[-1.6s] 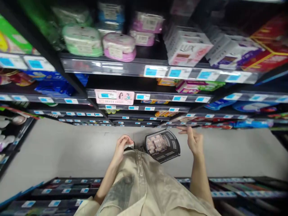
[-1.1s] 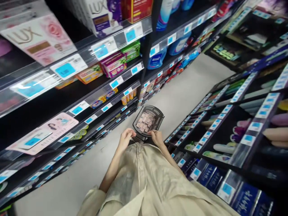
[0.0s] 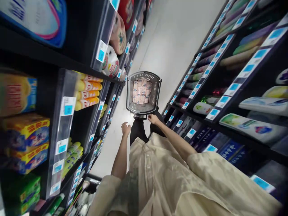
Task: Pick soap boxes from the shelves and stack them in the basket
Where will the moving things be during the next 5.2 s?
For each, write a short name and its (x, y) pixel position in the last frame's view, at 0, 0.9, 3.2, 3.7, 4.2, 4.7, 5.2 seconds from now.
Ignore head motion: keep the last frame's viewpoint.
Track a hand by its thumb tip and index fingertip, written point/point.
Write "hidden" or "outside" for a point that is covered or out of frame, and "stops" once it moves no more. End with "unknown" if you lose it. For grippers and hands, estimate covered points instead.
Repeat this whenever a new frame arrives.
pink soap box: hidden hidden hidden (119, 155) (122, 164) (147, 186) (159, 191)
left hand: (129, 125)/(128, 123) (130, 103)/(127, 102) unknown

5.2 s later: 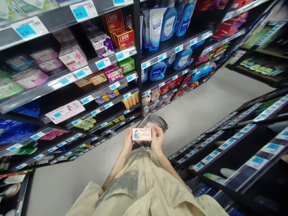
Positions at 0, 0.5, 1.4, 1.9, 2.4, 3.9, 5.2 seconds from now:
pink soap box: (142, 134) (144, 136) (147, 133) (146, 133) (145, 133) (157, 138) (156, 138)
left hand: (133, 128)/(136, 127) (133, 133)/(135, 130) (136, 135)/(136, 139) (135, 136)/(135, 139) (141, 138)/(139, 134) (149, 156)/(156, 153) (149, 156)/(157, 153)
right hand: (153, 128)/(153, 128) (156, 127)/(156, 127) (161, 126)/(162, 128) (160, 126)/(161, 128) (158, 126)/(158, 126) (166, 133)/(146, 131) (170, 131)/(146, 125)

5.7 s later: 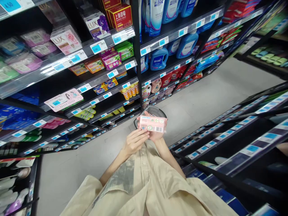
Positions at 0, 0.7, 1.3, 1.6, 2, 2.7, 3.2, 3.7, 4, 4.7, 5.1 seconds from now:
pink soap box: (152, 124) (151, 124) (144, 128) (139, 129) (134, 126) (140, 129) stops
left hand: (144, 140)/(150, 136) (144, 140)/(150, 136) (145, 136)/(142, 130) (140, 133)/(136, 124) (139, 135)/(127, 125) (138, 138)/(130, 126) stops
right hand: (166, 118)/(145, 112) (165, 118)/(144, 111) (153, 123)/(137, 116) (137, 128)/(135, 116) (143, 117)/(140, 115) (157, 117)/(149, 122) stops

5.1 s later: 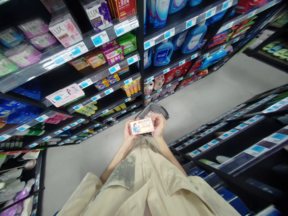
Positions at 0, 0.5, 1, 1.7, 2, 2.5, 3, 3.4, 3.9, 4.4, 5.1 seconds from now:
pink soap box: (141, 126) (141, 126) (141, 126) (140, 126) (137, 125) (141, 123) (134, 126) (131, 126) stops
left hand: (141, 136)/(133, 122) (141, 135)/(133, 122) (140, 136)/(133, 122) (139, 136)/(133, 122) (134, 136)/(131, 120) (137, 133)/(133, 118) (127, 125)/(136, 122) (122, 126)/(130, 119) (120, 128)/(129, 117) stops
right hand: (160, 115)/(153, 120) (160, 114)/(153, 120) (160, 115)/(153, 120) (159, 114)/(152, 119) (157, 121)/(144, 116) (134, 131)/(139, 116) (132, 131)/(131, 120) (133, 132)/(131, 119) (133, 135)/(134, 120) stops

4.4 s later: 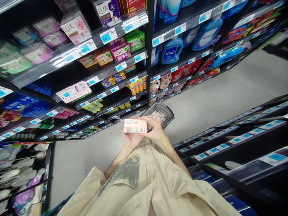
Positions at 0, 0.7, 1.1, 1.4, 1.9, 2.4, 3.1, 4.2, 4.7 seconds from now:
pink soap box: (135, 126) (135, 126) (135, 126) (135, 126) (135, 125) (135, 126) (136, 125) (149, 128) (148, 127)
left hand: (126, 126)/(133, 116) (124, 127)/(134, 117) (126, 126)/(133, 116) (126, 126)/(133, 116) (126, 126)/(133, 116) (125, 125)/(133, 117) (127, 129)/(135, 119) (142, 139)/(131, 121) (141, 139)/(130, 122)
right hand: (138, 135)/(139, 119) (138, 135)/(139, 118) (138, 134)/(139, 118) (138, 134)/(139, 118) (138, 133)/(139, 119) (139, 132)/(140, 118) (139, 131)/(140, 118) (146, 138)/(147, 120) (145, 138)/(146, 120)

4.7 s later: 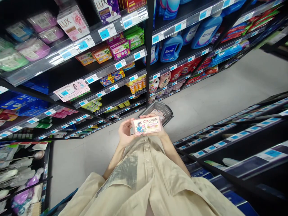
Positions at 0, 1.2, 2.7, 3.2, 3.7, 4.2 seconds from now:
pink soap box: (147, 125) (147, 125) (147, 120) (141, 124) (137, 126) (131, 120)
left hand: (140, 137)/(129, 121) (139, 138)/(128, 120) (141, 126)/(139, 117) (135, 127)/(144, 123) (126, 126)/(142, 122) (133, 124)/(130, 112)
right hand: (145, 136)/(145, 118) (144, 137)/(145, 117) (141, 125)/(145, 115) (139, 126)/(138, 114) (136, 129)/(135, 118) (140, 124)/(139, 114)

